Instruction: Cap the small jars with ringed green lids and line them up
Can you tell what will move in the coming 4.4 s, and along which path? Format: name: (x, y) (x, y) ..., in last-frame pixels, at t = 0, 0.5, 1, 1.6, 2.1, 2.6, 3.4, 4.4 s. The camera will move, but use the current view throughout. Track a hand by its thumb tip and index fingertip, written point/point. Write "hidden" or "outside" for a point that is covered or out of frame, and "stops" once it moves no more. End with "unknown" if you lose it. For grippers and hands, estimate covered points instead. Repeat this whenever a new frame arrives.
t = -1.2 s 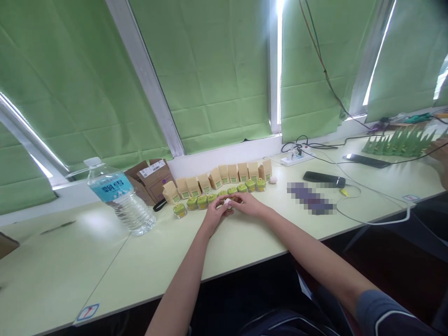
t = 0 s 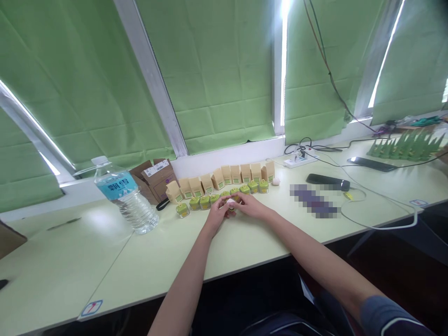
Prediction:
small metal ring: hidden hidden hidden hidden hidden hidden (227, 173) (223, 196)
left hand: (232, 202)/(232, 197) (222, 195)/(224, 195) (218, 189)/(217, 193) (214, 186)/(215, 186) (223, 186)/(224, 184) (243, 179)/(242, 182) (232, 173)/(230, 172) (229, 202)/(224, 191)
right hand: (231, 204)/(229, 198) (230, 208)/(232, 198) (231, 210)/(232, 199) (231, 208)/(232, 197) (231, 209)/(232, 199) (231, 216)/(231, 205) (232, 211)/(232, 202) (232, 206)/(232, 191)

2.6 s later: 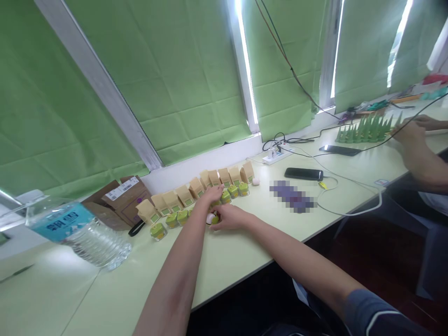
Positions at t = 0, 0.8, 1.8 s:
small jar with green lid: (213, 218) (211, 215) (211, 209)
small metal ring: hidden (203, 184) (200, 210)
left hand: (223, 186)/(224, 189) (208, 184)/(205, 183) (207, 216)/(201, 205)
right hand: (212, 231)/(212, 217) (212, 225)/(212, 214) (211, 219)/(210, 203)

